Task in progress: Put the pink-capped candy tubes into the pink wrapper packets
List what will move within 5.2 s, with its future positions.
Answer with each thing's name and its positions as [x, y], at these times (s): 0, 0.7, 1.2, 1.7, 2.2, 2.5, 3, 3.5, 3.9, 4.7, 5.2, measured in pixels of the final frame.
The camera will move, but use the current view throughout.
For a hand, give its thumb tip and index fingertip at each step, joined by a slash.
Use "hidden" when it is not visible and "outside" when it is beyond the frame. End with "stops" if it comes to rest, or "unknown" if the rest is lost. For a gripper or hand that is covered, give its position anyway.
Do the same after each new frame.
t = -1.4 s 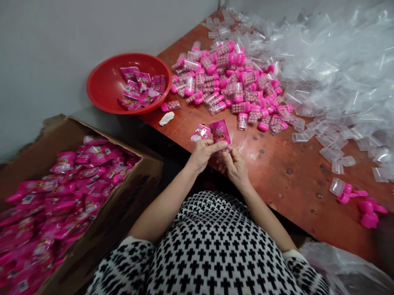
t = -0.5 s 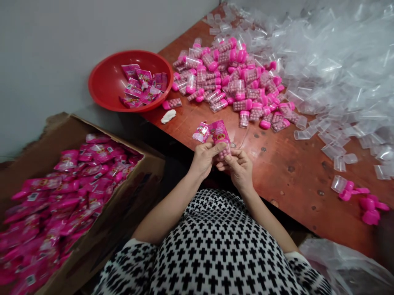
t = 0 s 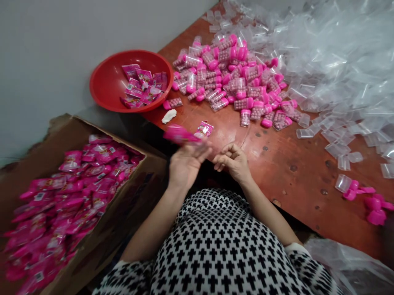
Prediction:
pink wrapper packet: [204, 130] [205, 130] [219, 141] [214, 142] [214, 134] [222, 135] [225, 128] [227, 130] [227, 136] [94, 138] hidden
pink-capped candy tube: [245, 118] [245, 118] [245, 118] [244, 116] [225, 153] [227, 151] [231, 149] [232, 148] [230, 150] [107, 143] hidden
left hand: [183, 144]/[192, 143] [203, 134]/[205, 131] [219, 141]/[218, 142] [215, 137]/[213, 140] [210, 130]/[210, 133] [220, 131]/[218, 137] [232, 138]/[227, 147] [235, 140]/[230, 148] [234, 145]/[231, 151] [130, 141]/[153, 130] [204, 132]/[205, 129]
right hand: [219, 155]/[226, 153] [220, 144]/[223, 146] [220, 137]/[223, 130] [244, 121]/[250, 121] [230, 156]/[226, 159] [231, 153]/[226, 156] [235, 153]/[228, 154] [237, 151]/[229, 154] [236, 152]/[229, 154] [222, 146]/[223, 151] [222, 145]/[223, 150]

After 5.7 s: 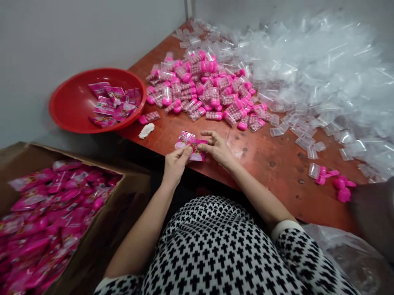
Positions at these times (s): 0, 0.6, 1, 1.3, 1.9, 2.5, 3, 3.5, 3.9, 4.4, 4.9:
pink wrapper packet: [197, 150] [194, 152] [193, 144] [200, 143] [204, 137] [207, 139] [201, 148] hidden hidden hidden hidden
pink-capped candy tube: hidden [232, 118] [218, 150] [211, 157] [211, 156] [210, 156] [207, 159] hidden hidden hidden hidden
pink wrapper packet: [185, 140] [185, 140] [185, 140] [185, 140] [185, 140] [185, 140] [185, 140] [185, 140] [186, 141] [202, 153] [201, 155]
right hand: [197, 146]/[201, 135] [229, 118]/[233, 119] [219, 151]/[220, 152] [210, 161]/[211, 159] [211, 160]/[212, 158] [212, 156]/[213, 157] [208, 158]/[213, 155] [202, 155]/[205, 155] [200, 149]/[203, 149] [204, 148]/[204, 141] [245, 126]/[240, 123]

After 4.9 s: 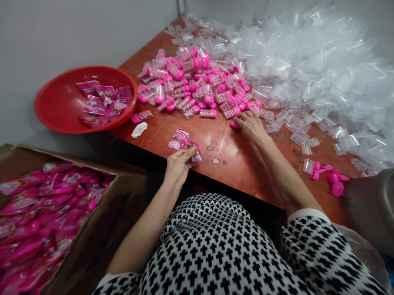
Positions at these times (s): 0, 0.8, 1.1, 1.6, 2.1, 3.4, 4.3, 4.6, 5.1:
pink wrapper packet: [194, 152] [191, 143] [190, 139] [194, 137] [196, 138] [198, 145] hidden hidden hidden
pink-capped candy tube: [236, 123] [199, 159] [200, 156] [202, 156] [200, 157] [201, 158] hidden hidden hidden
left hand: [195, 147]/[192, 152] [187, 141]/[188, 144] [196, 145]/[194, 146] [202, 147]/[202, 151] [202, 148]/[201, 153] [204, 151]/[204, 156] [94, 162]/[119, 143] [144, 129]/[138, 125] [174, 139]/[171, 129]
right hand: [239, 123]/[234, 120] [204, 154]/[201, 154] [205, 152]/[203, 152] [206, 152]/[208, 151] [204, 153]/[208, 151] [203, 159]/[206, 155] [198, 154]/[199, 157] [195, 161]/[197, 165] [198, 162]/[199, 166]

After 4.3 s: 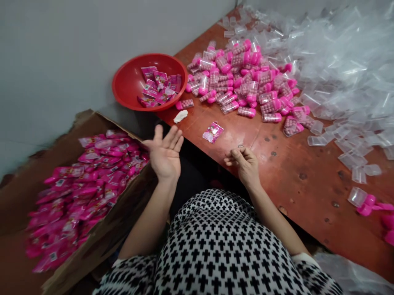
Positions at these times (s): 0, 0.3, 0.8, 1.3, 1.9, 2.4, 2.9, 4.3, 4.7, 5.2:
pink wrapper packet: [213, 132] [213, 132] [215, 131] [223, 133] [231, 148] [222, 143] [228, 138] [231, 136] [153, 130] hidden
pink-capped candy tube: [294, 129] [294, 129] [294, 129] [294, 129] [300, 126] [275, 138] [236, 156] [238, 152] [165, 133] hidden
left hand: [153, 136]/[169, 124] [186, 116]/[181, 111] [210, 131]/[209, 120] [219, 137]/[222, 133] [237, 149]/[231, 150] [219, 135]/[219, 138] [225, 132]/[227, 139] [240, 146]/[238, 150] [160, 139]/[181, 130] [213, 134]/[213, 130]
right hand: [234, 151]/[233, 154] [229, 156]/[229, 161] [231, 158]/[230, 162] [228, 140]/[233, 134] [281, 128]/[284, 135] [271, 140]/[275, 142] [235, 159]/[239, 159] [242, 156]/[243, 153] [238, 151]/[239, 151] [232, 146]/[233, 150]

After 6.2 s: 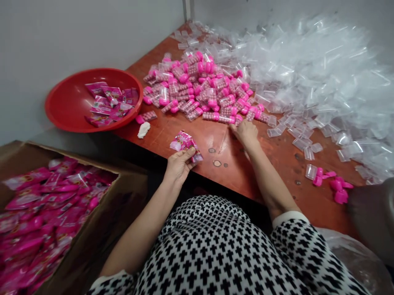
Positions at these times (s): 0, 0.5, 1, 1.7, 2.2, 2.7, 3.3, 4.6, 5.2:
pink wrapper packet: [194, 154] [192, 145] [197, 137] [200, 137] [201, 137] [198, 142] [206, 146] hidden hidden
pink-capped candy tube: [238, 121] [203, 157] [204, 156] [205, 156] [205, 157] [202, 160] [207, 161] hidden hidden
pink wrapper packet: [180, 141] [180, 141] [180, 141] [180, 141] [180, 141] [180, 141] [180, 141] [181, 140] [197, 148]
left hand: [195, 147]/[192, 151] [188, 139]/[188, 142] [201, 143]/[201, 147] [208, 147]/[207, 152] [208, 149]/[207, 154] [207, 151]/[209, 155] [209, 155]/[210, 163] [180, 142]/[181, 139] [199, 150]/[198, 152]
right hand: [234, 123]/[243, 125] [206, 162]/[207, 168] [205, 160]/[204, 163] [207, 158]/[205, 162] [207, 159]/[205, 162] [204, 164]/[203, 166] [210, 160]/[208, 164] [195, 150]/[198, 153] [201, 144]/[202, 138]

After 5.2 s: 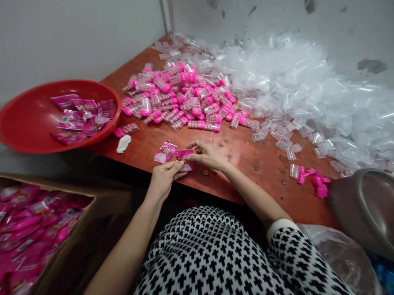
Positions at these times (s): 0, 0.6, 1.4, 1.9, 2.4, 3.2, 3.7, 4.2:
pink wrapper packet: [183, 160] [174, 156] [177, 149] [186, 150] [188, 153] [138, 166] hidden hidden
pink-capped candy tube: [246, 122] [235, 134] [188, 168] [190, 169] [190, 170] [149, 175] hidden hidden
left hand: [185, 162]/[184, 163] [169, 153]/[170, 155] [176, 155]/[182, 160] [192, 161]/[191, 169] [195, 164]/[195, 171] [142, 179]/[155, 177] [166, 156]/[166, 150] [166, 155]/[168, 152]
right hand: [187, 155]/[187, 149] [237, 136]/[238, 136] [192, 170]/[189, 171] [194, 168]/[191, 171] [196, 169]/[194, 169] [172, 177]/[181, 175] [179, 171]/[185, 173] [171, 166]/[180, 168]

